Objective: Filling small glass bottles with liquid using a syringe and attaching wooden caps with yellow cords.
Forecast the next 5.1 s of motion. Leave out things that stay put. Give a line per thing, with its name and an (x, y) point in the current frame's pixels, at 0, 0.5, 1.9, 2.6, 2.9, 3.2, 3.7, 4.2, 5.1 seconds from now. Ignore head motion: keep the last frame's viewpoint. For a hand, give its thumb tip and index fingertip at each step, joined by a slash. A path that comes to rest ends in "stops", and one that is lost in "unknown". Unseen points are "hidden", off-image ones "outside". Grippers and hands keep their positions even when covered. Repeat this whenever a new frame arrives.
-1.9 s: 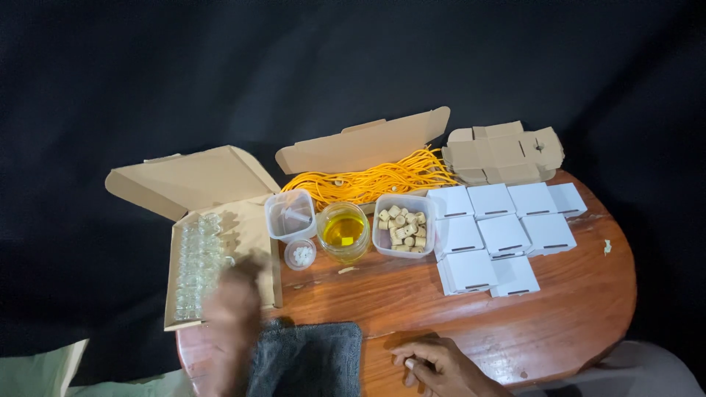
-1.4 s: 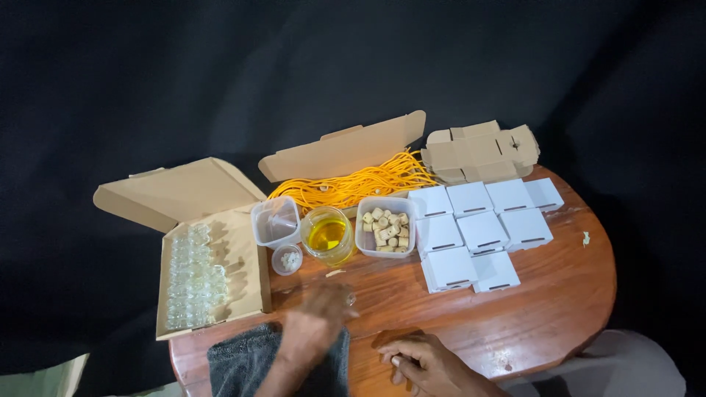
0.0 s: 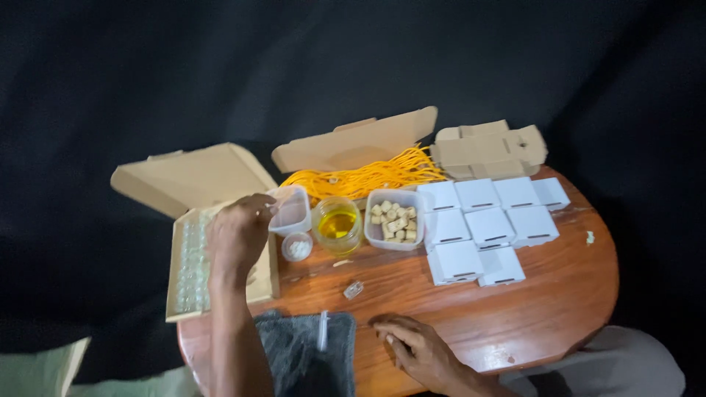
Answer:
plastic syringe: (323, 330) (317, 330) hidden hidden hidden (338, 205) (337, 205) (337, 191) (353, 173)
left hand: (268, 207)/(271, 201) (280, 261)/(280, 256) (336, 217)/(334, 208) (324, 224)/(331, 221) (327, 221)/(328, 223) (332, 222)/(330, 223) (334, 222)/(334, 221) (343, 213)/(337, 208) (358, 296)/(352, 283)
right hand: (388, 335)/(374, 329) (299, 365)/(312, 321) (340, 202)/(342, 214) (347, 208)/(341, 214) (347, 206)/(342, 207) (343, 203)/(343, 204) (337, 194)/(343, 197) (337, 204)/(332, 160) (349, 169)/(361, 131)

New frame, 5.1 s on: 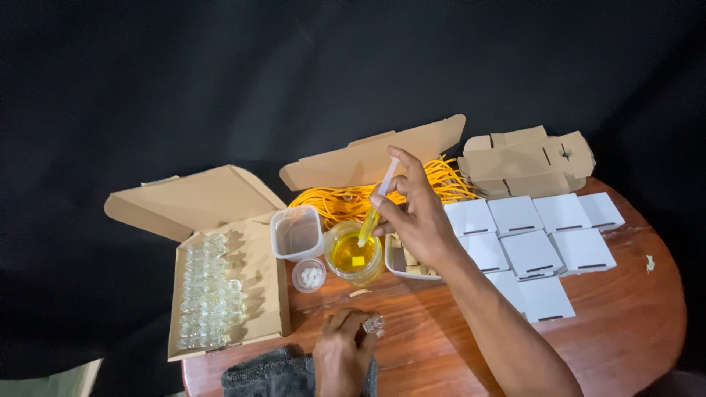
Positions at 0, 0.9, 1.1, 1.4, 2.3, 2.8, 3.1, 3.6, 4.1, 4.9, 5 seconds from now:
small glass bottle: (373, 324) (360, 250) (376, 261) (403, 310) (402, 294) stops
plastic syringe: (376, 202) (396, 194) (416, 204) (409, 247) (430, 268) (426, 268) (423, 269) stops
left hand: (380, 333)/(373, 317) (371, 256)/(367, 262) (387, 273)/(379, 256) (412, 310)/(407, 306) (413, 301)/(411, 288) stops
right hand: (372, 197)/(385, 151) (388, 208)/(434, 139) (407, 219)/(472, 148) (399, 261)/(433, 203) (427, 274)/(466, 232) (424, 273)/(456, 231) (423, 275)/(451, 235) (421, 276)/(444, 240) stops

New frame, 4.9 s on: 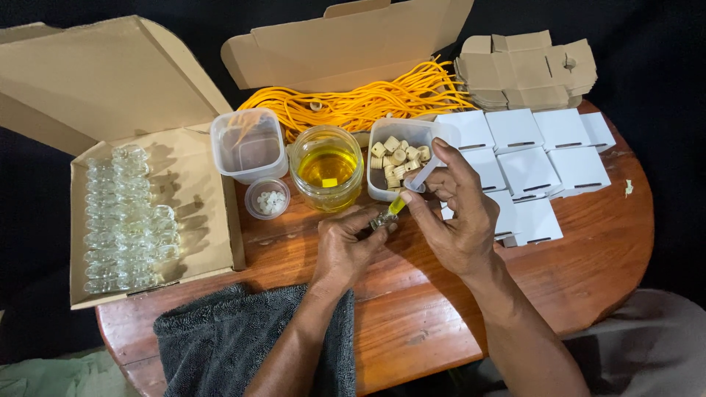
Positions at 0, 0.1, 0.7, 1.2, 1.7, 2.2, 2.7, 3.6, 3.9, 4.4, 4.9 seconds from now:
right hand: (415, 192)/(445, 144) (417, 192)/(447, 145) (411, 192)/(440, 147) (413, 190)/(436, 149) (411, 189)/(436, 149) (411, 190)/(430, 153) (411, 190)/(430, 153) (412, 190)/(425, 161) (407, 191)/(419, 164) (407, 191)/(417, 165) (402, 192)/(412, 172)

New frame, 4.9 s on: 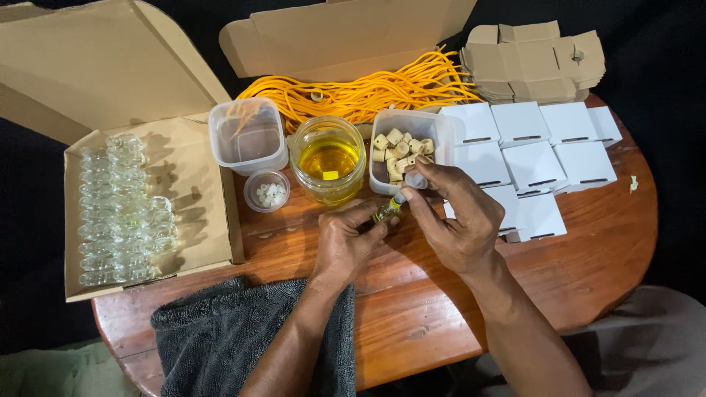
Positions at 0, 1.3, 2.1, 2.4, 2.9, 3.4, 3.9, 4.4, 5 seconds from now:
small glass bottle: (383, 214) (386, 215) (366, 232) stops
plastic syringe: (410, 185) (422, 188) (405, 167) (346, 125) (337, 142) (333, 159) hidden hidden (356, 123)
left hand: (394, 223)/(395, 202) (390, 223)/(391, 207) (340, 202)/(312, 200) (330, 156)/(328, 135) (331, 159)/(329, 140) (318, 165)/(314, 157) (315, 153)/(302, 151) (312, 160)/(305, 156) (279, 136)/(293, 128)
right hand: (407, 186)/(417, 165) (436, 181)/(450, 163) (398, 161)/(414, 143) (347, 134)/(342, 114) (340, 150)/(338, 135) (346, 141)/(335, 154) (353, 138)/(338, 149) (339, 138)/(340, 140) (371, 91)/(362, 90)

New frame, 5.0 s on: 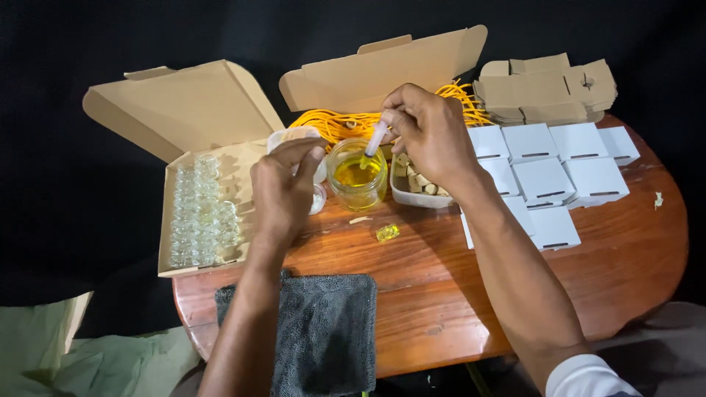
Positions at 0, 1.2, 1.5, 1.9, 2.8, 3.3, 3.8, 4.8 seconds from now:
small glass bottle: (387, 233) (382, 231) (378, 238) (387, 247) stops
plastic syringe: (375, 139) (393, 133) (408, 178) (422, 222) (410, 245) (410, 242) (421, 234) (407, 241)
left hand: (318, 150)/(328, 144) (388, 239)/(378, 223) (384, 244)/(376, 233) (392, 253)/(384, 243) (396, 255)/(388, 241) (398, 254)/(391, 241) stops
right hand: (386, 115)/(380, 114) (412, 100)/(398, 96) (420, 159)/(413, 155) (432, 206)/(420, 194) (420, 233)/(414, 234) (423, 236)/(419, 227) (424, 233)/(431, 211) (408, 237)/(418, 205)

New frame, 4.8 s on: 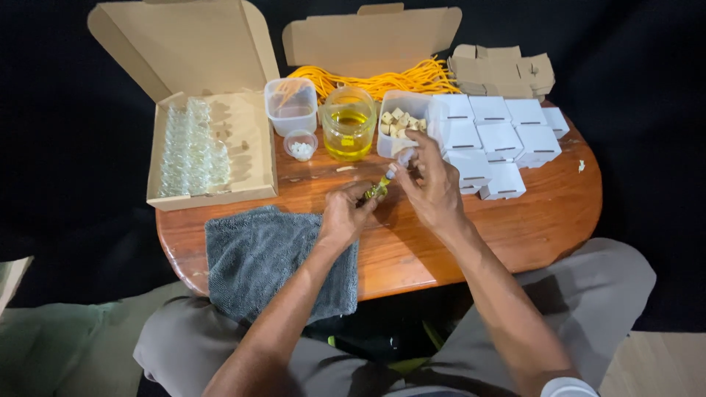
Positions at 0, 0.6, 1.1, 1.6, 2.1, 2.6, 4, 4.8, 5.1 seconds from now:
plastic syringe: (396, 168) (390, 172) (390, 171) (389, 171) (390, 171) (389, 170) (281, 95) (293, 88) (293, 88)
right hand: (396, 165)/(407, 134) (394, 167)/(399, 142) (392, 167)/(400, 144) (394, 167)/(398, 146) (391, 167)/(397, 147) (392, 166)/(396, 146) (288, 80)/(269, 70) (397, 192)/(385, 184) (355, 169)/(345, 162)

